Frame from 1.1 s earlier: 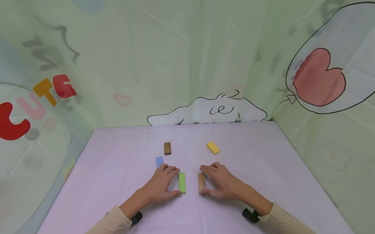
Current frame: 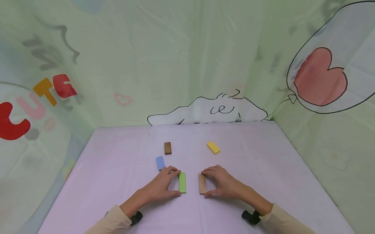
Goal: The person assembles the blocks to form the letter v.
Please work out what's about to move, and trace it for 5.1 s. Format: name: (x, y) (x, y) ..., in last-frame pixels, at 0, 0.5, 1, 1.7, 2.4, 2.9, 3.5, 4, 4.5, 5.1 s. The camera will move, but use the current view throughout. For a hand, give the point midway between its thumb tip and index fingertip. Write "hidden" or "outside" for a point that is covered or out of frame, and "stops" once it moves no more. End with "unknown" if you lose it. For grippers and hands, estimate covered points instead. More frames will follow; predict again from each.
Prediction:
green block: (182, 183) (183, 183) (182, 185) (182, 184) (181, 179) (181, 176) (182, 175) (181, 175) (183, 174) (184, 172)
light wooden block: (202, 184) (203, 184) (203, 185) (203, 182) (204, 176) (204, 174) (203, 173) (203, 173) (203, 172) (200, 171)
left hand: (190, 182) (191, 181) (191, 184) (190, 183) (189, 179) (189, 176) (190, 175) (189, 175) (190, 174) (192, 172)
right hand: (211, 184) (211, 184) (212, 185) (213, 182) (213, 176) (213, 174) (213, 173) (212, 173) stops

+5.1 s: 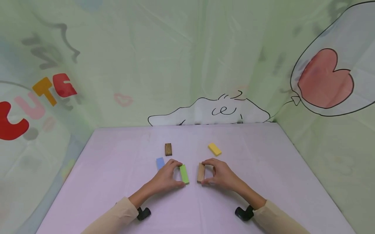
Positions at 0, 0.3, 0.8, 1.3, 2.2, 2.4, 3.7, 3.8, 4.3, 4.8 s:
left hand: (193, 174) (195, 174) (196, 174) (197, 174) (198, 174) (198, 174) (197, 171) (196, 171) (197, 175) (201, 187)
right hand: (211, 173) (210, 174) (209, 175) (208, 175) (208, 175) (208, 175) (220, 159) (221, 158) (226, 152) (227, 150)

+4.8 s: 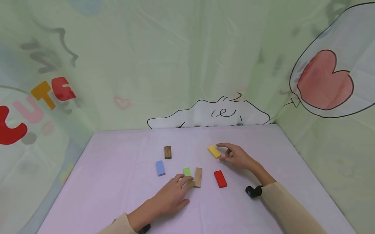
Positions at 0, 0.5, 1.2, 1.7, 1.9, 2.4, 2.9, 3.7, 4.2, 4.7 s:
yellow block: (214, 152) (214, 152) (215, 152) (213, 154) (213, 155) (213, 157) (210, 159) (206, 160) (203, 160) (201, 161)
left hand: (201, 190) (202, 196) (201, 199) stops
right hand: (227, 152) (226, 151) (225, 152) (224, 155) (224, 155) (224, 157) (221, 159) (217, 161) (215, 161) (212, 161)

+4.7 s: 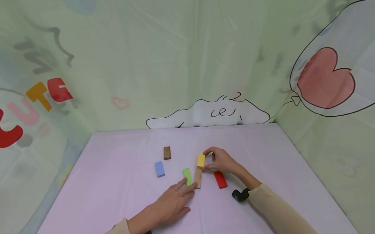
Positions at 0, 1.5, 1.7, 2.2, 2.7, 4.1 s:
right hand: (211, 162) (211, 162) (212, 162) (217, 159) (223, 167) (232, 178)

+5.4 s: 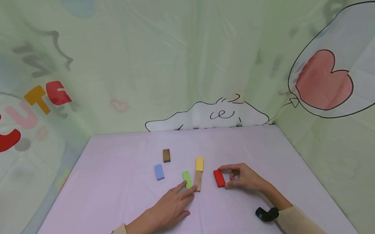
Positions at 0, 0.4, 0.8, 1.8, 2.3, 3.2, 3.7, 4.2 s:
red block: (219, 178) (218, 173) (215, 167) (211, 158) (209, 155) (204, 151) (202, 151) (201, 151)
right hand: (230, 177) (228, 172) (227, 167) (223, 157) (221, 155) (216, 151) (213, 151) (212, 152)

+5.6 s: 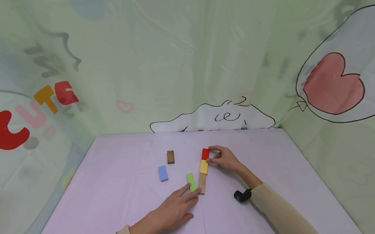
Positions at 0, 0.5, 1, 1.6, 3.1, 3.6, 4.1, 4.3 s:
right hand: (216, 154) (216, 156) (213, 166) (211, 173) stops

